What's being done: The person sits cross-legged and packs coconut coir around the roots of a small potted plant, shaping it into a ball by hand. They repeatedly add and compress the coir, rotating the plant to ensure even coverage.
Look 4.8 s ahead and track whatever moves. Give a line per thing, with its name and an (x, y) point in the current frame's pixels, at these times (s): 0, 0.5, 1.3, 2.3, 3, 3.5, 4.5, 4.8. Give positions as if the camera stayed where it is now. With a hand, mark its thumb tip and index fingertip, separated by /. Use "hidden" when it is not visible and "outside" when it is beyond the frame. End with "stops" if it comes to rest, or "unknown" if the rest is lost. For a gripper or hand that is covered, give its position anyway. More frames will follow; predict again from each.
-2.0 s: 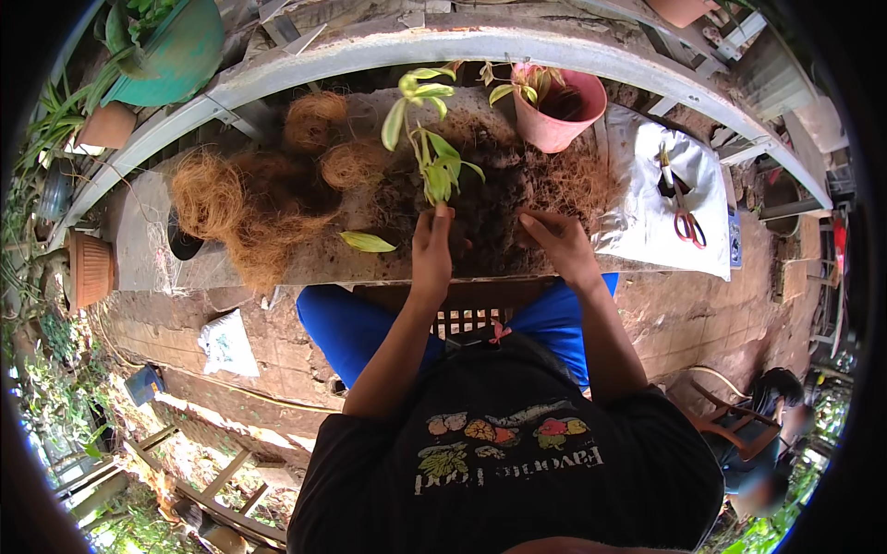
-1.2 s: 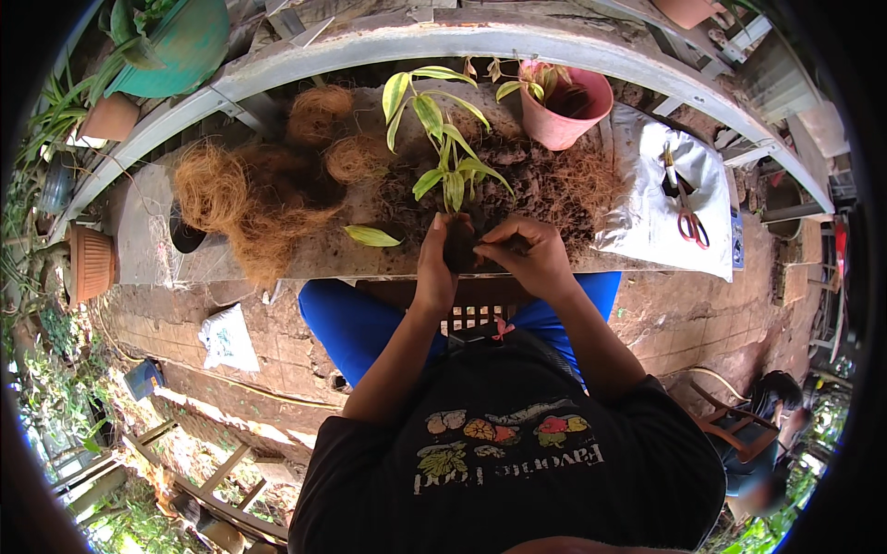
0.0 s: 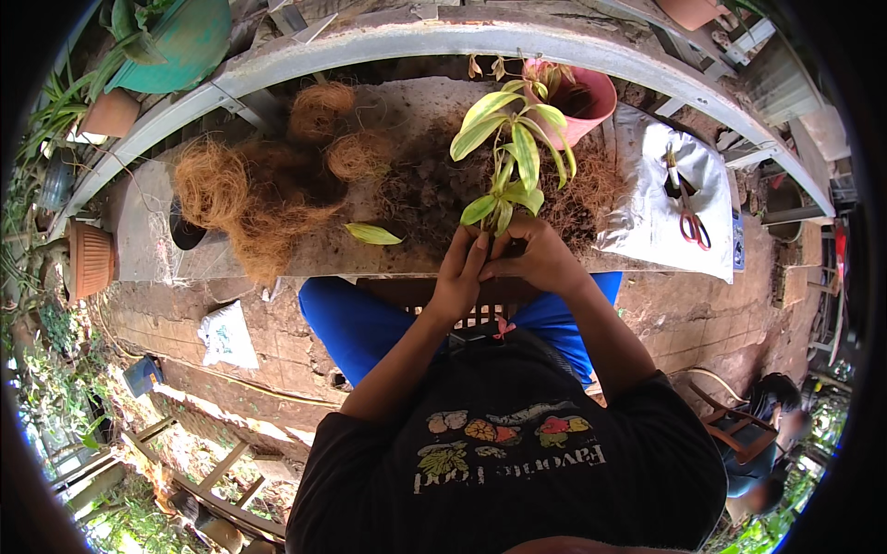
variegated leafy plant with soil root ball: (502, 194) (473, 184) (471, 183) (469, 185) (482, 185) (480, 185) (466, 184) (459, 181)
left hand: (476, 236)/(489, 240) (454, 232)/(473, 234) (456, 245)/(469, 230) (453, 244)/(477, 216) (463, 238)/(488, 218) (461, 237)/(483, 213) (457, 238)/(474, 204) (461, 240)/(468, 209)
right hand: (487, 273)/(496, 256) (475, 266)/(487, 245) (477, 253)/(473, 226) (477, 250)/(470, 231) (479, 256)/(479, 235) (481, 266)/(479, 230) (480, 254)/(472, 226) (482, 254)/(471, 222)

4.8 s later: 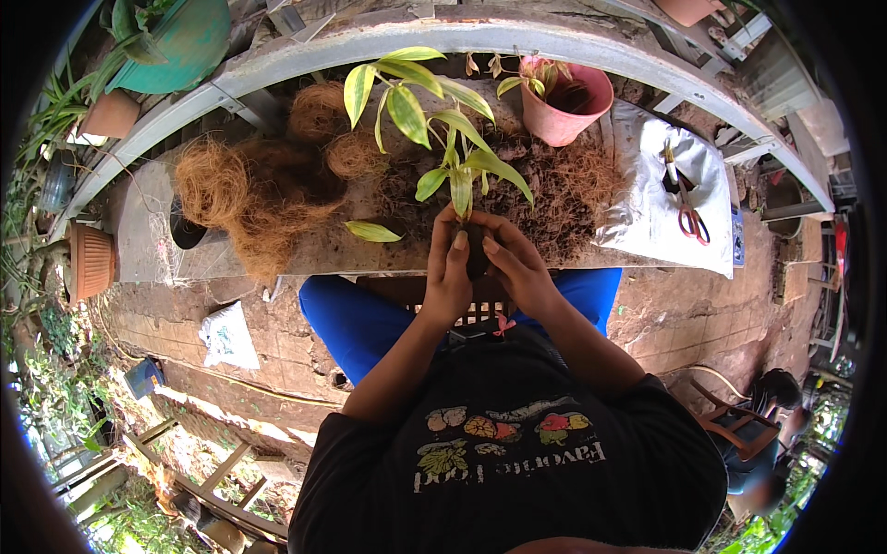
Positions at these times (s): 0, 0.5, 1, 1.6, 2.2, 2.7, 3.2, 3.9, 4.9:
variegated leafy plant with soil root ball: (457, 177) (422, 178) (436, 182) (447, 183) (460, 191) (439, 184) (447, 183) (455, 184) (477, 182)
left hand: (460, 236)/(467, 205) (453, 233)/(460, 211) (466, 240)/(470, 222) (469, 250)/(471, 231) (464, 239)/(482, 237) (451, 242)/(468, 230) (468, 246)/(472, 229) (470, 253)/(473, 220) (481, 263)/(469, 204)
right hand: (482, 249)/(470, 218) (472, 259)/(478, 229) (477, 257)/(485, 235) (492, 247)/(490, 220) (484, 246)/(480, 213) (503, 236)/(491, 220) (487, 261)/(490, 248) (535, 211)/(545, 210) (576, 175)/(577, 162)

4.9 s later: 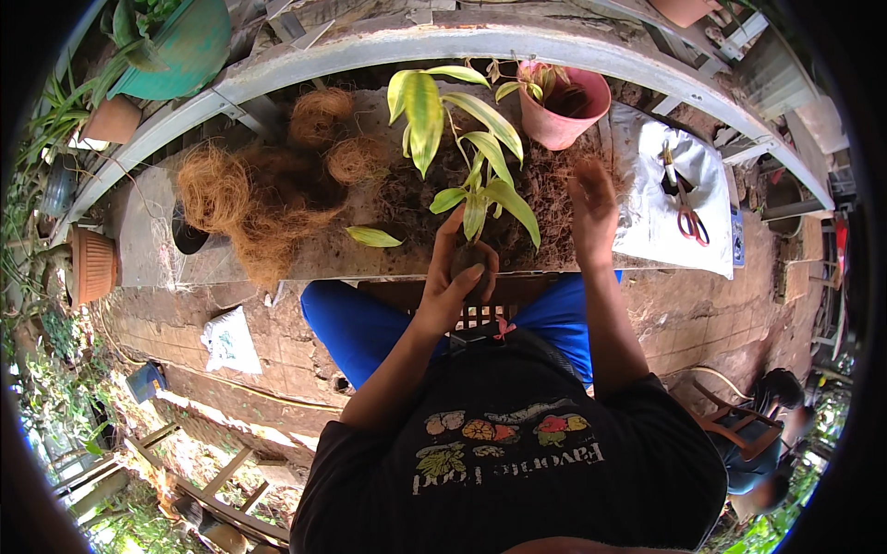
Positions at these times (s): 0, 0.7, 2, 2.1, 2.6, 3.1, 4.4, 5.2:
variegated leafy plant with soil root ball: (475, 187) (490, 191) (535, 160) (539, 157) (549, 154) (539, 157) (544, 169) (536, 168)
left hand: (480, 267)/(468, 209) (492, 261)/(469, 213) (406, 233)/(401, 217) (403, 231)/(400, 212) (413, 222)/(407, 214) (403, 218)/(392, 229) (415, 215)/(416, 234) (426, 225)/(421, 222)
right hand: (574, 178)/(575, 166) (495, 240)/(503, 237) (529, 230)/(528, 217) (530, 227)/(531, 214) (535, 220)/(539, 209) (525, 224)/(531, 211) (503, 251)/(532, 210) (500, 254)/(525, 213)

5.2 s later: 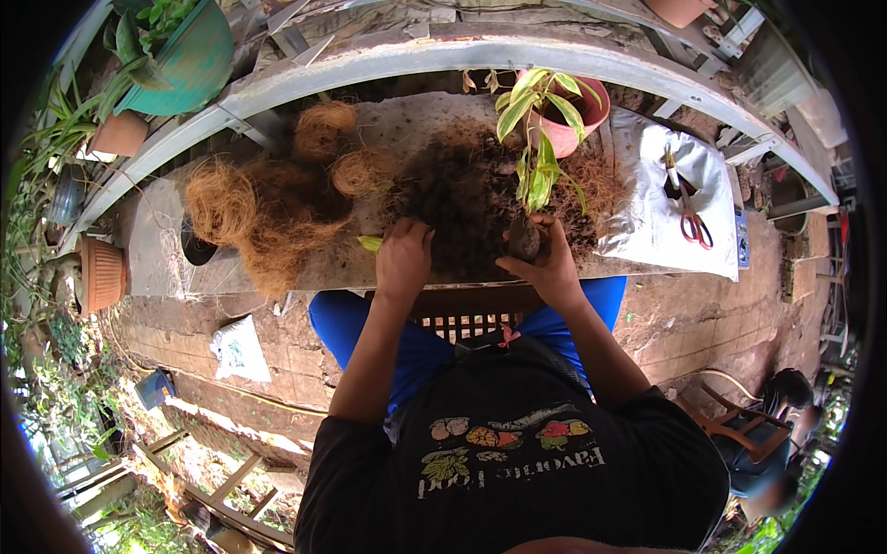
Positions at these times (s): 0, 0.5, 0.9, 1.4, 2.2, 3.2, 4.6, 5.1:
variegated leafy plant with soil root ball: (536, 177) (537, 181) (530, 181) (529, 180) (526, 181) (517, 183) (503, 195) (472, 222)
left hand: (430, 235)/(425, 232) (415, 230)/(410, 219) (452, 250)/(454, 245) (435, 225)/(445, 214) (432, 226)/(441, 216) (473, 249)/(470, 230) (471, 260)/(453, 250) (476, 260)/(473, 250)
right hand: (502, 263)/(527, 222) (502, 264)/(527, 220) (499, 266)/(521, 220) (502, 263)/(522, 218) (501, 265)/(520, 220) (495, 270)/(513, 221) (490, 265)/(493, 230) (483, 274)/(491, 232)

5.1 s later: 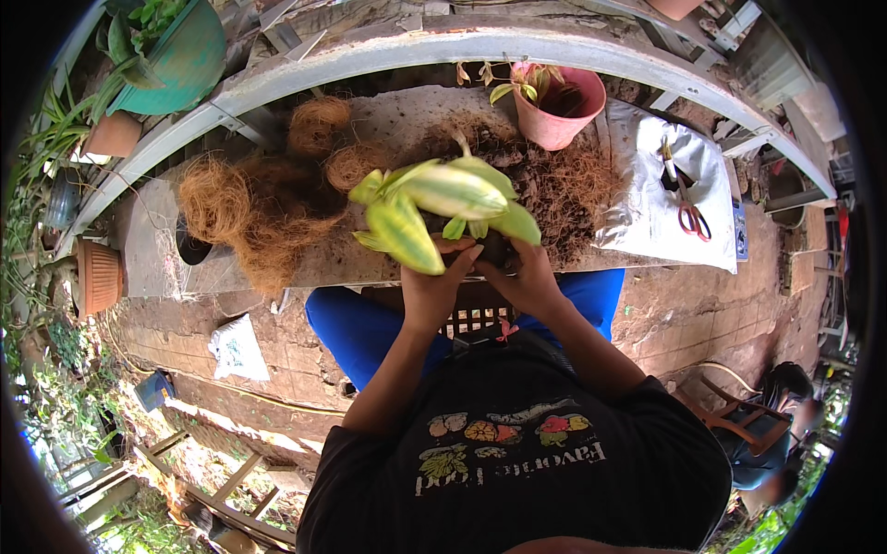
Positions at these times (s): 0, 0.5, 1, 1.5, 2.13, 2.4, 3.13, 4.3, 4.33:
variegated leafy plant with soil root ball: (468, 215) (439, 238) (431, 236) (423, 250) (414, 249) (412, 251) (409, 219) (434, 208) (435, 208)
left hand: (473, 254)/(469, 243) (469, 251)/(460, 229) (458, 256)/(451, 231) (465, 266)/(464, 258) (455, 249)/(469, 231) (455, 249)/(469, 216) (449, 253)/(461, 230) (435, 241)/(461, 220) (435, 240)/(460, 218)
right hand: (480, 267)/(487, 225) (482, 276)/(487, 237) (467, 283)/(476, 228) (467, 304)/(477, 219) (466, 293)/(484, 218) (461, 290)/(480, 227) (458, 286)/(464, 239) (464, 282)/(453, 245) (463, 282)/(454, 244)

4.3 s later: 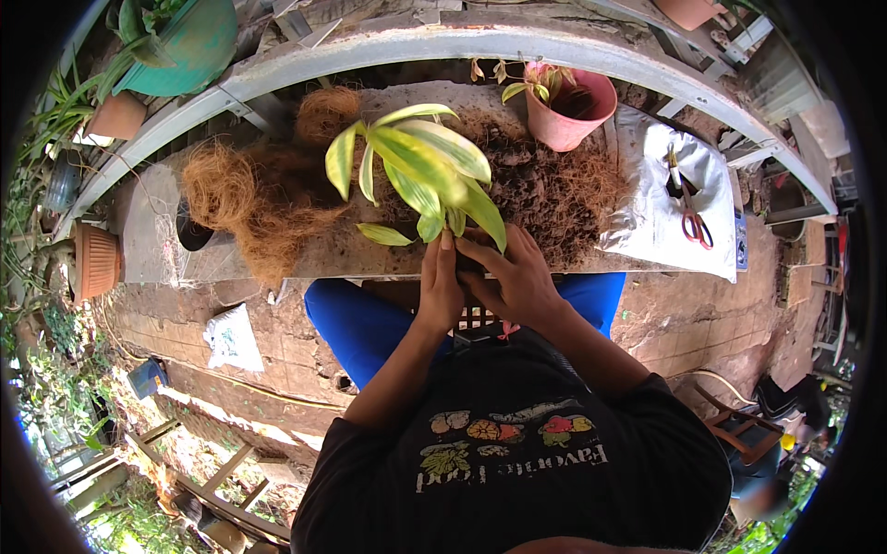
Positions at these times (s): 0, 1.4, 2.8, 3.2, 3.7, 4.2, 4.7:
variegated leafy plant with soil root ball: (445, 202) (477, 177) (488, 172) (500, 173) (506, 184) (464, 177) (455, 177)
left hand: (443, 235)/(469, 214) (457, 239)/(469, 209) (467, 249)/(469, 203) (469, 247)/(474, 208) (467, 244)/(481, 219) (451, 239)/(472, 221) (450, 239)/(468, 223)
right hand: (470, 278)/(463, 240) (480, 264)/(485, 228) (479, 240)/(488, 226) (490, 233)/(493, 221) (482, 246)/(491, 232) (479, 259)/(479, 236) (477, 257)/(478, 226)

